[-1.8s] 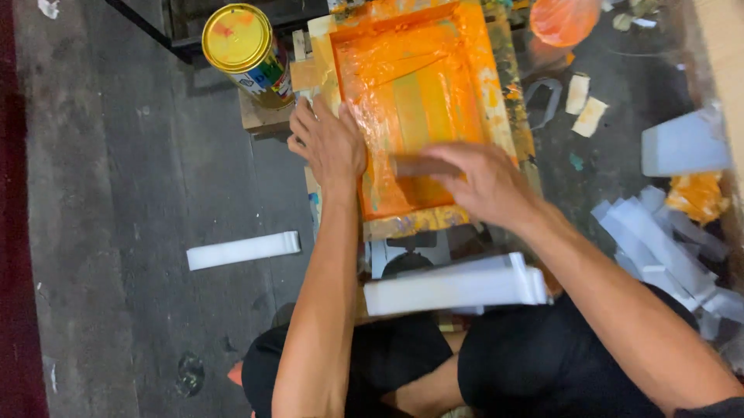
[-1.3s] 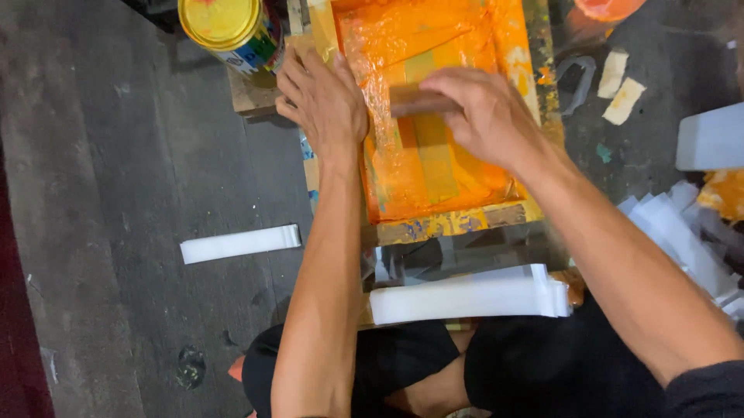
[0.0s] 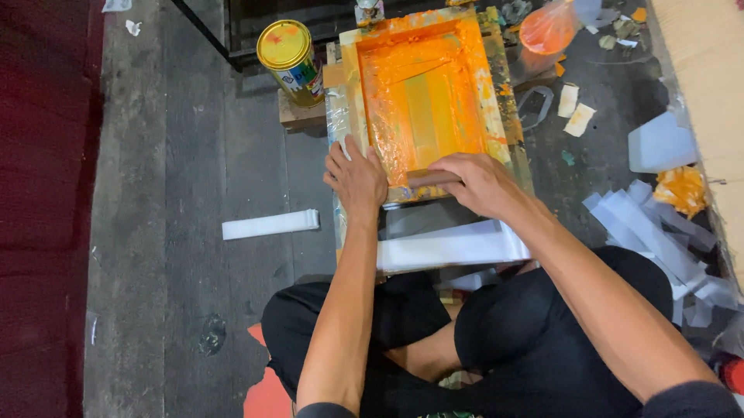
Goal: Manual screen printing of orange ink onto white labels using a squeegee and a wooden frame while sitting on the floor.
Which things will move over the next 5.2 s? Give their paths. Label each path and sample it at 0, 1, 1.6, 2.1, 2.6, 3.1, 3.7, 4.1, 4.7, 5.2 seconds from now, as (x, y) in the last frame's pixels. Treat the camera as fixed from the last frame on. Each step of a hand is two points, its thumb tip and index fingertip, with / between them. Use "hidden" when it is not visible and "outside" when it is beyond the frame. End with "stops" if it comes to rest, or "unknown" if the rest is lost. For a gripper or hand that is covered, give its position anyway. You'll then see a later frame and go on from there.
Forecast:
wooden squeegee: (435, 178) (423, 129) (428, 178) (429, 180) (434, 171) (419, 91) (434, 175) (433, 183) (433, 181) (433, 156)
left hand: (370, 147)/(351, 138) (362, 86)/(328, 76) (369, 156)/(350, 153) (371, 166)/(352, 159) (366, 137)/(357, 115) (363, 89)/(339, 66) (373, 134)/(349, 124) (374, 166)/(352, 157) (374, 164)/(352, 154) (365, 124)/(348, 110)
right hand: (445, 182)/(433, 173) (439, 131)/(418, 120) (443, 184)/(432, 180) (437, 189)/(435, 185) (442, 178)/(431, 168) (432, 98)/(419, 78) (450, 182)/(436, 168) (440, 187)/(435, 181) (441, 187)/(435, 183) (444, 163)/(433, 161)

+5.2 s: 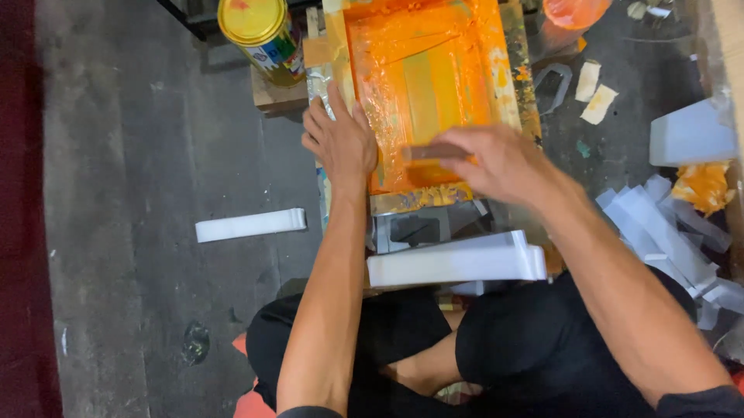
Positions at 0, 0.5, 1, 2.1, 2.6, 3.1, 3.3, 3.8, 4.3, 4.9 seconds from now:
wooden squeegee: (437, 152) (417, 58) (438, 177) (438, 178) (417, 62) (442, 179) (442, 181) (440, 180) (447, 159) (425, 95)
wooden screen frame with orange ink: (423, 95) (429, 92) (425, 85) (422, 93) (428, 94) (429, 87) (425, 85) (425, 79) (430, 97) (429, 103)
left hand: (355, 104)/(335, 85) (341, 40)/(321, 32) (354, 114)/(340, 108) (359, 115)/(342, 89) (349, 40)/(317, 20) (364, 105)/(341, 99) (367, 139)/(344, 133) (367, 154)/(346, 149) (362, 119)/(343, 97) (350, 61)/(320, 33)
right hand: (450, 161)/(437, 158) (443, 69)/(416, 49) (456, 181)/(441, 175) (453, 177)/(435, 169) (443, 69)/(416, 46) (463, 181)/(437, 172) (460, 186)/(441, 182) (457, 186)/(446, 184) (461, 163)/(440, 155) (450, 99)/(421, 83)

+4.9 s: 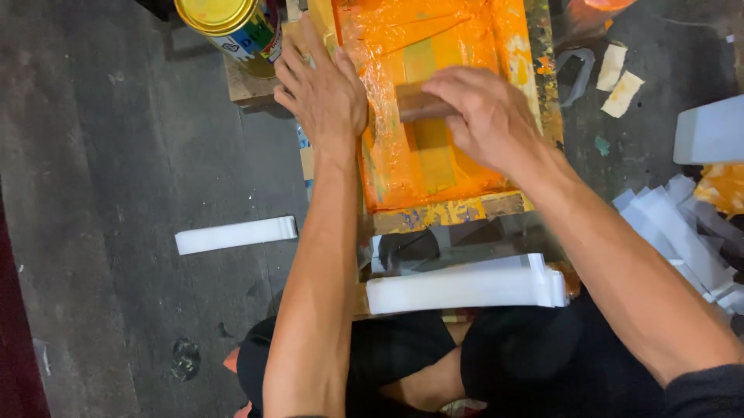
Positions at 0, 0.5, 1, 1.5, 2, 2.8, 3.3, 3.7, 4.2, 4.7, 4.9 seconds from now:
wooden squeegee: (429, 101) (450, 213) (523, 125) (525, 132) stops
wooden screen frame with orange ink: (429, 95) (426, 90) (431, 102) (453, 100) (468, 48) (443, 103) (432, 99) stops
white label strip: hidden hidden hidden (454, 223) (443, 176) (441, 305) (270, 266) (223, 229) (250, 206) (229, 243) (229, 243)
left hand: (339, 52)/(301, 20) (355, 139)/(330, 127) (373, 208)/(342, 189) (374, 218)/(341, 182) (354, 164)/(314, 127) (383, 225)/(351, 190) (151, 247)/(237, 228) (186, 224)/(165, 210) (212, 204)/(185, 192) (319, 261)/(315, 251) (410, 290)/(399, 262)
right hand: (458, 105)/(424, 87) (467, 215)/(445, 203) (508, 147)/(550, 103) (484, 264)/(482, 255) (446, 238)/(450, 210) (494, 286)/(487, 274) (324, 261)/(295, 257) (282, 210)/(266, 187) (298, 194)/(296, 174) (399, 246)/(391, 235) (485, 266)/(482, 248)

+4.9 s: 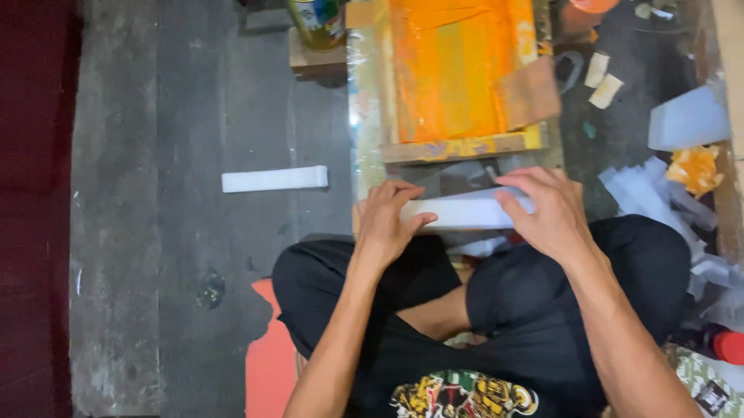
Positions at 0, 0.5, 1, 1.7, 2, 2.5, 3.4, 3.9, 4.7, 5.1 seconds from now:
wooden screen frame with orange ink: (458, 64) (458, 64) (458, 64) (448, 60) (465, 36) outside (482, 2) (480, 5) (471, 45) (456, 67)
stack of white label strips: (467, 211) (473, 207) (500, 220) (472, 220) stops
white label strip: hidden hidden (518, 203) (511, 184) (500, 168) (454, 114) (458, 104) (457, 107) (462, 145) hidden
left hand: (431, 214)/(423, 193) (431, 215)/(421, 201) (480, 207)/(480, 190) (385, 168)/(376, 143) (387, 134)/(372, 109) (380, 59)/(362, 41) (393, 64)/(372, 45) (394, 68)/(374, 50) (397, 135)/(378, 112) (397, 174)/(379, 153)
right hand: (496, 197)/(494, 181) (502, 204)/(506, 175) (533, 193)/(530, 190) (585, 182)/(572, 173) (572, 174)/(551, 157) (476, 188)/(463, 175) (466, 177)/(452, 153) (467, 177)/(451, 154) (506, 207)/(481, 190) (492, 239)/(484, 200)

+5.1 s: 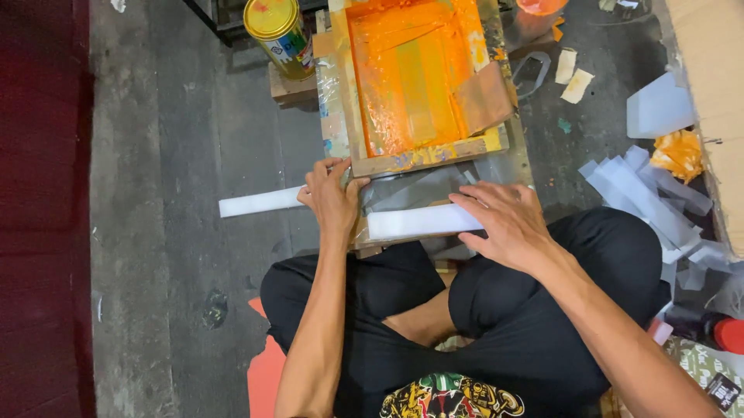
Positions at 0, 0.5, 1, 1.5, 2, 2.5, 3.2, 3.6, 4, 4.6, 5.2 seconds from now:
wooden squeegee: (484, 99) (484, 99) (484, 99) (488, 98) (409, 36) (409, 72) (419, 147) (423, 148) (411, 59) (416, 90) (426, 158)
left hand: (370, 180)/(352, 162) (412, 234)/(408, 198) (411, 236)/(409, 201) (382, 159)/(374, 143) (351, 79)/(341, 77) (354, 68)/(337, 61) (363, 130)/(346, 128) (366, 126)/(355, 104) (360, 78)/(345, 49) (358, 64)/(341, 61) (367, 140)/(348, 136)
right hand: (463, 235)/(452, 198) (473, 217)/(452, 184) (476, 225)/(458, 193) (496, 118)/(523, 99) (420, 49)/(415, 33) (424, 77)/(409, 73) (429, 152)/(433, 153) (432, 151)/(428, 152) (426, 66)/(415, 50) (435, 94)/(413, 89) (438, 164)/(436, 162)

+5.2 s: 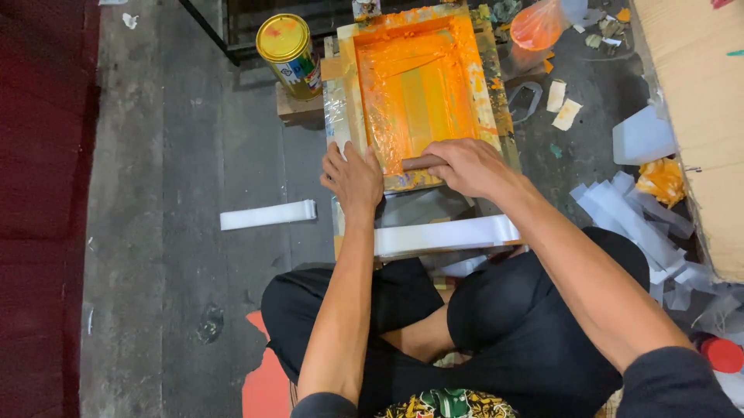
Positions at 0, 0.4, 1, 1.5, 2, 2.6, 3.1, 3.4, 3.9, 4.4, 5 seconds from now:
wooden squeegee: (425, 163) (427, 163) (414, 83) (412, 93) (429, 166) (428, 164) (431, 154) (415, 83) (419, 106) (430, 174) (432, 177)
left hand: (370, 147)/(350, 143) (370, 147)/(350, 142) (366, 93)/(348, 87) (362, 69)/(346, 70) (373, 140)/(358, 143) (373, 156)/(358, 159) (368, 122)/(356, 125) (363, 84)/(350, 86) (369, 78)/(352, 85) (374, 155)/(358, 155) (375, 156)/(358, 155)
right hand: (436, 169)/(434, 167) (435, 168)/(430, 166) (429, 85)/(414, 72) (431, 89)/(409, 87) (440, 170)/(431, 164) (440, 172)/(433, 165) (441, 158)/(440, 158) (428, 88)/(419, 75) (433, 103)/(416, 101) (441, 181)/(444, 183) (441, 181)/(440, 182)

